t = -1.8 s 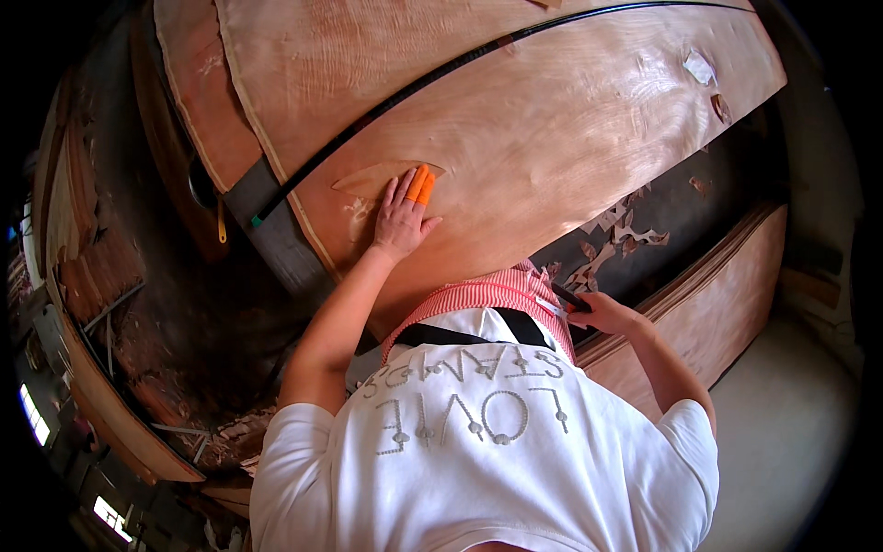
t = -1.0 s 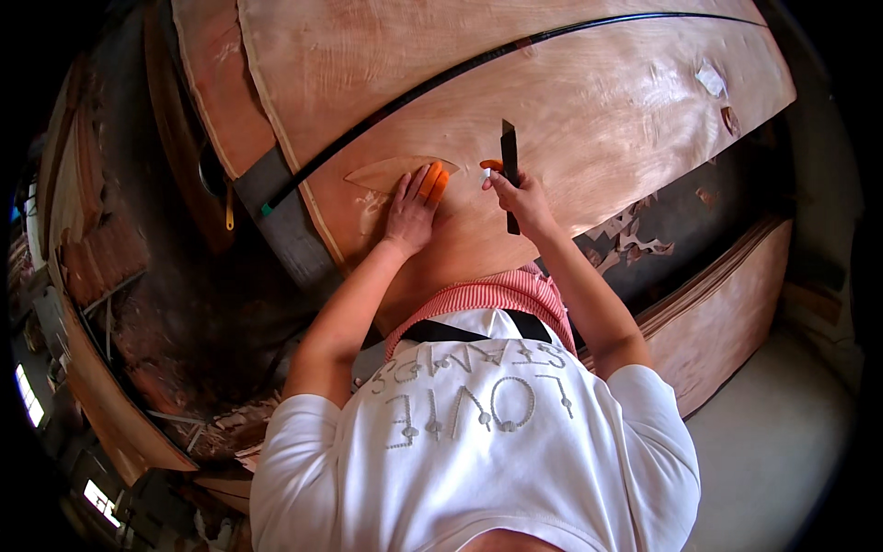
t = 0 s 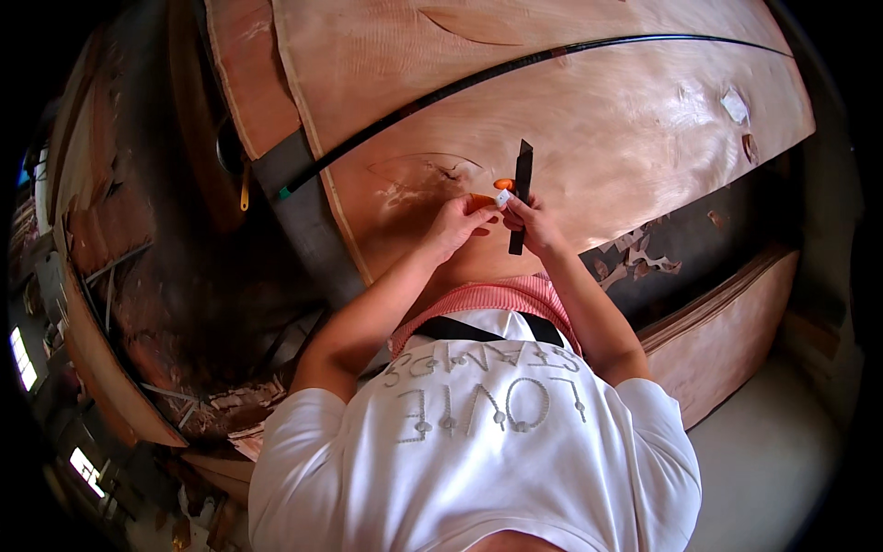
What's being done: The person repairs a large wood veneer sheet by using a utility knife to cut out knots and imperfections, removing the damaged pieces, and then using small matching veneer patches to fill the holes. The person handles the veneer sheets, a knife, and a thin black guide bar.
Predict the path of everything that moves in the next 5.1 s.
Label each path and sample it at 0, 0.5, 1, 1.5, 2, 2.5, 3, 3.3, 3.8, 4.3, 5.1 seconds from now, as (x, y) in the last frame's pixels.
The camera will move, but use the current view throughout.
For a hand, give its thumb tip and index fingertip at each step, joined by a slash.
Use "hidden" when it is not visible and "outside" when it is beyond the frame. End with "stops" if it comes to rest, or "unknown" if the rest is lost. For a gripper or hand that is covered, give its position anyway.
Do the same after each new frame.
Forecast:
black utility knife: (521, 195) (517, 195) (519, 196) (512, 203) (532, 215) (547, 217) (505, 210) (461, 184) (396, 148) (386, 134) (399, 133)
knotty leaf-shaped veneer cutout: (428, 171) (428, 171) (428, 171) (428, 171) (433, 169) (448, 225) (515, 177) (598, 154) stops
white tape strip: (502, 199) (497, 201) (501, 196) (487, 212) (496, 219) (510, 216) (470, 204) (434, 192) (380, 161) (374, 155) (391, 153)
left hand: (492, 207)/(494, 205) (477, 209)/(480, 204) (484, 203)/(489, 201) (475, 215)/(476, 209) (455, 194)/(448, 175) (471, 232)/(464, 223) (376, 191)/(360, 166) stops
right hand: (510, 194)/(498, 188) (504, 195)/(494, 192) (509, 194)/(498, 184) (498, 207)/(489, 207) (519, 228)/(516, 229) (532, 221)/(529, 228) (484, 215)/(485, 220) (448, 200)/(448, 198) (392, 166)/(392, 163) (388, 154)/(390, 147) (400, 149)/(406, 142)

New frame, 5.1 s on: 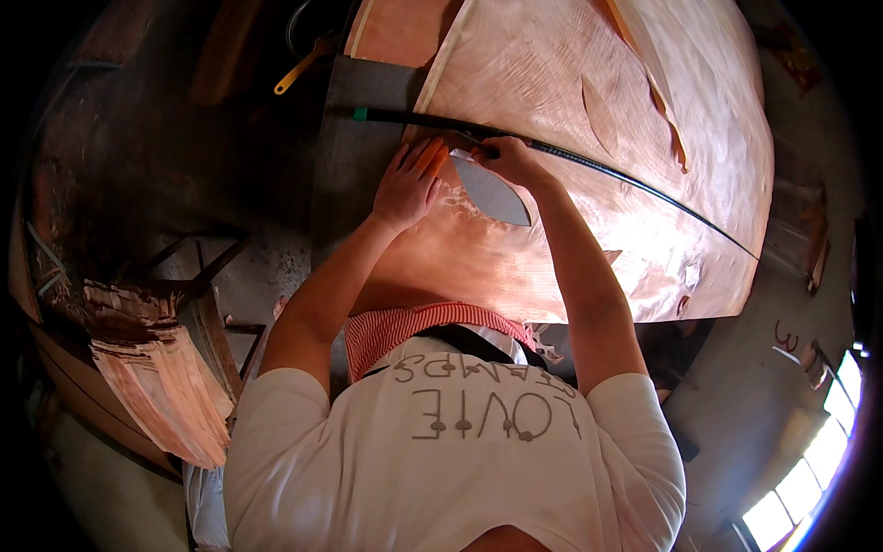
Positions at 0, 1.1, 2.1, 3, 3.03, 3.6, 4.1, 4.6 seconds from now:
black utility knife: (481, 145) (478, 147) (578, 273) (568, 269) (567, 270) (552, 254) (530, 223) (532, 223)
plain leaf-shaped veneer patch: (599, 116) (599, 116) (599, 116) (580, 114) (576, 114) (547, 215) (495, 196) (495, 197)
white tape strip: (461, 155) (466, 152) (576, 253) (567, 249) (566, 250) (554, 233) (524, 209) (529, 204)
left hand: (439, 180)/(445, 151) (458, 198)/(452, 152) (453, 145)/(456, 117) (556, 119)/(562, 109) (552, 118)/(558, 109) (499, 200)/(511, 190) (438, 204)/(439, 167) (447, 203)/(456, 168)
right hand: (474, 158)/(479, 155) (476, 151)/(476, 146) (575, 262)/(567, 261) (568, 262)/(559, 256) (566, 262)/(557, 256) (554, 247)/(541, 241) (516, 213)/(523, 210) (517, 213)/(523, 210)

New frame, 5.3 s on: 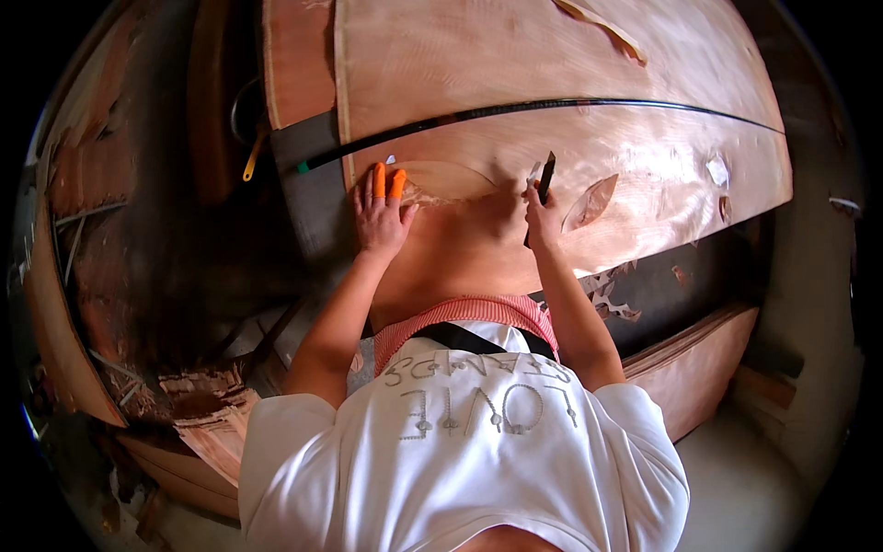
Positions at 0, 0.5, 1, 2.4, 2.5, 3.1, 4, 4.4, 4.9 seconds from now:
black utility knife: (542, 193) (532, 214) (514, 208) (492, 201) (482, 197) (433, 164) (495, 220) (550, 258) (717, 231)
white tape strip: (533, 175) (517, 199) (494, 197) (476, 194) (467, 192) (413, 162) (409, 167) (415, 175) (415, 175)
left hand: (414, 206)/(400, 174) (478, 231)/(478, 193) unknown
right hand: (528, 184)/(528, 183) (521, 213)/(518, 203) (501, 208)/(501, 199) (475, 201)/(474, 202) (467, 199)/(466, 200) (414, 168)/(422, 162) (482, 220)/(480, 219) (539, 259)/(532, 254) (711, 224)/(711, 218)

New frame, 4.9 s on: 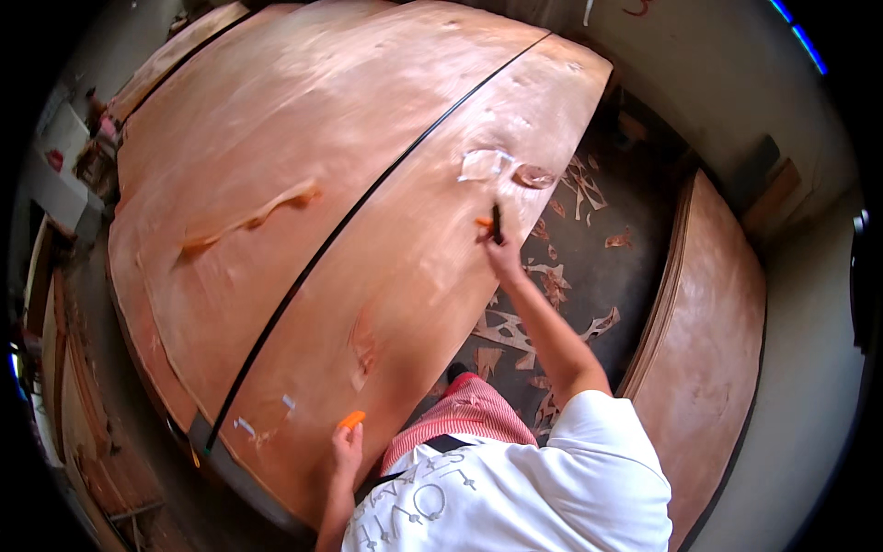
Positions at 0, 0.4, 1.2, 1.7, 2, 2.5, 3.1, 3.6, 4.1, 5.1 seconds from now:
black utility knife: (497, 226) (580, 197) (588, 20) (590, 18) (553, 58) (500, 181) (442, 328) (444, 406) (355, 442) (315, 416)
white tape strip: (589, 11) (586, 3) outside (579, 31) (577, 49) (505, 172) (431, 350) (406, 428) (318, 454) (284, 420)
left hand: (359, 426)/(357, 425) (407, 388)/(405, 385) (462, 315)/(457, 312) (480, 302)/(475, 302) (482, 319)/(475, 318) (393, 354)/(368, 361) (308, 443)/(279, 445) (336, 463)/(304, 457) (298, 447)/(285, 430) (282, 434)/(268, 412)
right hand: (482, 231)/(477, 225) (570, 185)/(565, 184) (579, 7)/(575, 9) (586, 8)/(581, 4) (550, 44)/(545, 44) (491, 174)/(473, 172) (435, 324)/(435, 330) (436, 410)/(434, 413) (344, 450)/(352, 455) (304, 422)/(306, 423)

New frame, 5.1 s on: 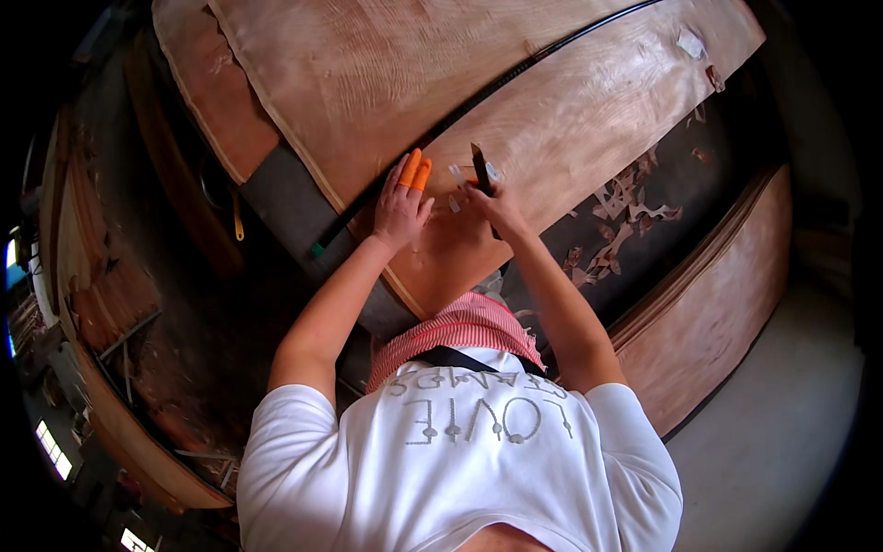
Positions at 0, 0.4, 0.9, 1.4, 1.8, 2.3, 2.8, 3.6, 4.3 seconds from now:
black utility knife: (484, 184) (468, 177) (462, 242) (470, 247) (519, 360) (452, 305) (373, 255) (431, 296) (260, 135)
long black guide bar with green tip: (490, 90) (490, 90) (490, 90) (490, 90) (490, 90) (421, 19) outside (334, 31) (356, 30)
large wood veneer sheet: (469, 94) (469, 94) (469, 94) (469, 94) (469, 94) (469, 94) (422, 22) (462, 73) (429, 57)
white tape strip: (458, 178) (451, 209) (442, 247) (436, 261) (426, 257) (426, 257) (426, 257) hidden hidden
left hand: (430, 198)/(428, 164) (433, 193)/(438, 174) (422, 207)/(431, 180) (428, 285)/(431, 247) (401, 262)/(402, 228) (255, 208)/(247, 200) (176, 102)/(171, 110) (242, 226)/(240, 221) (263, 252)/(264, 252)
right hand: (466, 188)/(464, 190) (452, 184)/(456, 190) (450, 256)/(448, 248) (460, 254)/(463, 250) (511, 350)/(509, 352) (440, 298)/(438, 293) (381, 260)/(383, 240) (432, 299)/(429, 278) (254, 121)/(259, 101)

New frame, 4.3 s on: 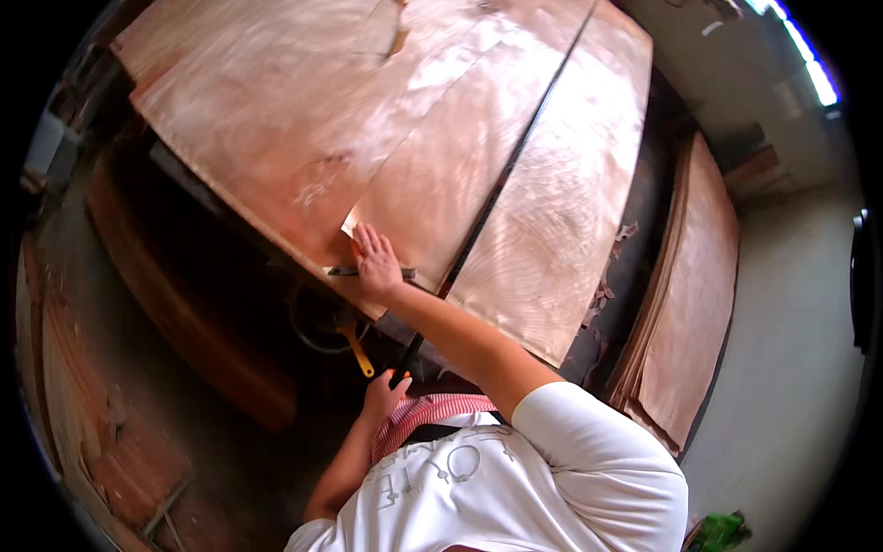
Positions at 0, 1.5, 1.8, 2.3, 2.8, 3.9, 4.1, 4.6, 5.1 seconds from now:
black utility knife: (367, 272) (531, 328) (566, 339) (666, 419) (690, 444) (706, 464) (706, 458) (704, 450) (700, 437)
long black guide bar with green tip: (504, 177) (491, 358) (513, 374) (621, 429) (659, 461) (690, 478) (690, 471) (688, 468) (683, 452)
large wood veneer sheet: (510, 186) (633, 217) (650, 212) (718, 340) (731, 363) (720, 408) (726, 398) (729, 384) (722, 371)
left hand: (409, 380)/(401, 382) (523, 391)/(508, 371) (491, 386)/(484, 371) (561, 386)/(553, 379) (584, 366)/(567, 372) (645, 407)/(645, 407) (650, 406)/(650, 406) (655, 404)/(654, 406) (651, 397)/(650, 397)
right hand: (357, 258)/(355, 238) (513, 333)/(518, 330) (549, 338)/(548, 332) (678, 408)/(676, 416) (691, 440)/(689, 444) (706, 458)/(704, 463) (705, 452)/(704, 455) (701, 449)/(701, 449) (698, 434)/(698, 433)

